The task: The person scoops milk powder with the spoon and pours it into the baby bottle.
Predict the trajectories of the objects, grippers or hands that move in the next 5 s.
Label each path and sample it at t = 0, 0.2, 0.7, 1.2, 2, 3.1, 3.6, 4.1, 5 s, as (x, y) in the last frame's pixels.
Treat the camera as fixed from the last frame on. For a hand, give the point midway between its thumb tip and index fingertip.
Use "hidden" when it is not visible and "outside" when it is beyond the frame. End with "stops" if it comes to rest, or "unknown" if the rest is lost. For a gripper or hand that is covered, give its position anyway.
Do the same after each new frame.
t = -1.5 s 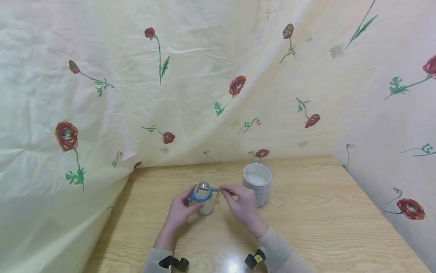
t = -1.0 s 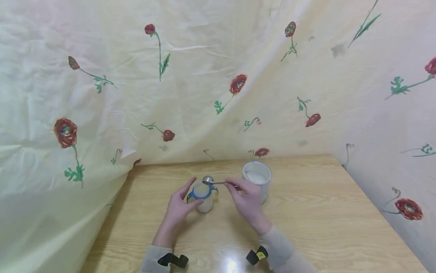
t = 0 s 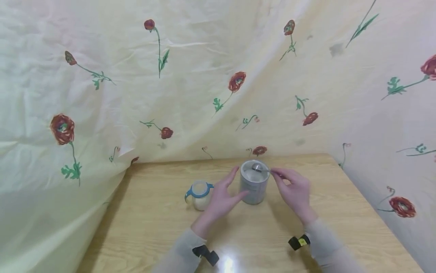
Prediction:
metal measuring spoon: (261, 169) (257, 172) (251, 172) (256, 176) (261, 171) (264, 168) stops
left hand: (249, 178) (254, 176) (257, 172) stops
right hand: (280, 172) (271, 175) (267, 175) (264, 179) (274, 162) (287, 167) stops

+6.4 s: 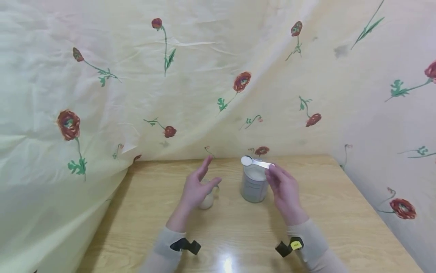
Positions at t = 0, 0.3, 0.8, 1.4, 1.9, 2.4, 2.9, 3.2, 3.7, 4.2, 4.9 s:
metal measuring spoon: (254, 162) (244, 162) (220, 172) (211, 181) (210, 182) (210, 184) (208, 186) stops
left hand: (222, 167) (208, 172) (205, 185) (207, 187) stops
right hand: (278, 165) (269, 165) (244, 174) (233, 180) (231, 182) (229, 183) (223, 189) (222, 192) stops

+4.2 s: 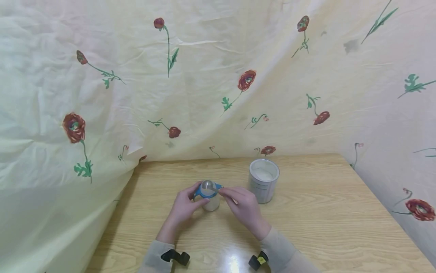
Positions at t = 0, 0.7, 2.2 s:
metal measuring spoon: (213, 188) (213, 189) (270, 174)
right hand: (228, 193) (227, 195) (283, 165)

